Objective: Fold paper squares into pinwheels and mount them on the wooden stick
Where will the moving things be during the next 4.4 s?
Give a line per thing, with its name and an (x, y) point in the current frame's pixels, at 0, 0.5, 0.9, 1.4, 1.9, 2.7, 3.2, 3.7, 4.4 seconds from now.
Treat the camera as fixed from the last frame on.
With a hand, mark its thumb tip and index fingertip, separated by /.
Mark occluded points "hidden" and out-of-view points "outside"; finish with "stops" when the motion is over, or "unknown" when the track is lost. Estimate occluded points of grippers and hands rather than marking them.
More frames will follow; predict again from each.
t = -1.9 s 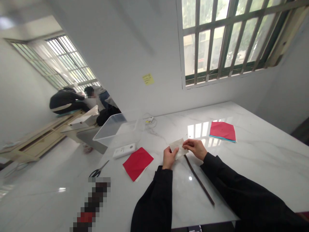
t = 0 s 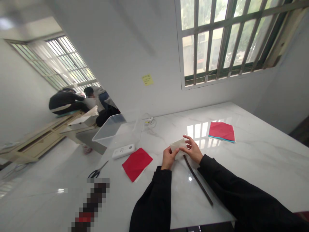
cream paper square: (178, 147) (179, 148) (179, 148) (180, 149) (180, 148) (192, 137) (190, 142) (188, 146) (191, 145)
wooden stick: (197, 180) (197, 180) (197, 180) (197, 180) (197, 180) (197, 180) (181, 150) (176, 169) (176, 167)
left hand: (179, 148)/(179, 146) (180, 148)/(179, 146) (180, 148)/(179, 146) (181, 148)/(179, 147) (179, 147)/(179, 145) (180, 147)/(178, 146) (185, 148)/(182, 140) (186, 143)/(186, 140) (189, 147)/(188, 140)
right hand: (180, 148)/(183, 137) (180, 148)/(181, 145) (180, 148)/(181, 146) (181, 148)/(182, 146) (181, 148)/(182, 144) (193, 138)/(192, 136) (191, 143)/(187, 142) (189, 147)/(190, 146) (192, 144)/(192, 143)

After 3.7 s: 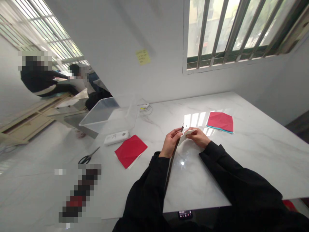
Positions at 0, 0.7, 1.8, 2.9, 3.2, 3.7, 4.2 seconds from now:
cream paper square: (184, 135) (188, 135) (189, 130) (191, 123) (180, 118) (186, 121) (183, 120)
wooden stick: (171, 161) (173, 159) (178, 164) (179, 156) (178, 152) (175, 151) (175, 151)
left hand: (182, 133)/(183, 129) (187, 137)/(185, 129) (186, 139)/(186, 129) (186, 138)/(188, 137) (179, 132)/(180, 132) (182, 136)/(182, 136) (179, 133)/(178, 140)
right hand: (186, 136)/(186, 135) (189, 133)/(190, 132) (189, 131)/(187, 128) (192, 125)/(189, 124) (192, 123)/(191, 122) (195, 122)/(196, 135) (195, 122)/(191, 130)

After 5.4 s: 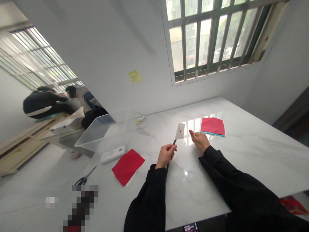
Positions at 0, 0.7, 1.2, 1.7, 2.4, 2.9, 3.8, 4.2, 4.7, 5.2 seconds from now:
right hand: (190, 130)/(193, 143) (190, 131)/(193, 143) (188, 131)/(187, 143) (190, 130)/(187, 128) (187, 131)/(188, 140) (192, 135)/(188, 134) (187, 138)/(190, 147) (189, 132)/(188, 128) (191, 132)/(190, 127) (185, 142)/(189, 150)

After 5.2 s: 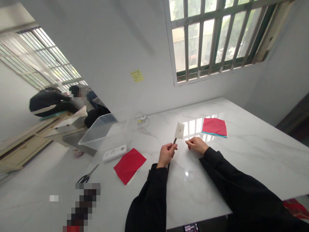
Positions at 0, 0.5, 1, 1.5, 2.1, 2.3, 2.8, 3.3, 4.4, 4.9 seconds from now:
cream paper square: (180, 130) (159, 125) (158, 134) (159, 138) (171, 141) (172, 142) (172, 142) (175, 139) (174, 145) (174, 145)
wooden stick: (169, 164) (174, 159) (177, 167) (176, 172) (185, 183) (185, 184) (184, 183) (196, 170) stops
left hand: (177, 144)/(176, 150) (168, 141)/(170, 144) (160, 139)/(162, 139) (158, 141)/(157, 139) (171, 142)/(172, 140) (171, 142)/(172, 140) (171, 142)/(172, 140) (165, 139)/(165, 139) (175, 144)/(174, 142) (176, 144)/(176, 143)
right hand: (186, 142)/(190, 150) (174, 161)/(177, 165) (176, 168)/(177, 172) (175, 163)/(173, 166) (177, 144)/(178, 144) (177, 145)/(178, 145) (177, 145)/(177, 144) (180, 141)/(181, 141) (178, 145)/(178, 145) (178, 146)/(178, 146)

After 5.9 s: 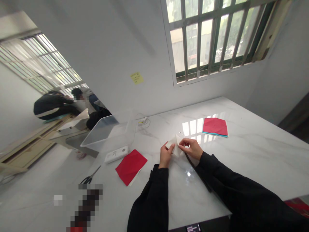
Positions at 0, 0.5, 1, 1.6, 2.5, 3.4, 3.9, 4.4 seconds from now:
cream paper square: (174, 146) (169, 142) (171, 147) (179, 142) (174, 142) (173, 144) (175, 146) (129, 154)
left hand: (175, 144)/(174, 143) (163, 142)/(164, 140) (167, 146)/(165, 140) (175, 147)/(172, 139) (161, 140)/(165, 148) (161, 140)/(164, 149) unknown
right hand: (180, 145)/(181, 147) (187, 139)/(186, 140) (178, 149)/(177, 138) (187, 134)/(187, 136) (182, 141)/(185, 138) (183, 139)/(180, 136) (182, 141)/(180, 135) (184, 139)/(182, 136)

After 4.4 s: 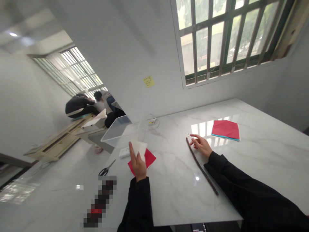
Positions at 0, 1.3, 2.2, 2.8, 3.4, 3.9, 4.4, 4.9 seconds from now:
cream paper square: (140, 150) (141, 161) stops
red paper square: (225, 129) (225, 129) (225, 125) (184, 143) (181, 147) (178, 145) (180, 147) (181, 147)
left hand: (138, 151)/(130, 143) (178, 146)/(178, 152) (177, 147)/(178, 153) (179, 148)/(177, 140) (179, 148)/(175, 144) (175, 147)/(172, 142) (178, 147)/(176, 143) (172, 143)/(177, 141)
right hand: (192, 139)/(190, 136) (210, 129)/(207, 127) (222, 129)/(221, 127) (192, 141)/(189, 140) (190, 145)/(190, 142) (191, 140)/(189, 142) (187, 145)/(186, 145) (187, 145)/(187, 146)

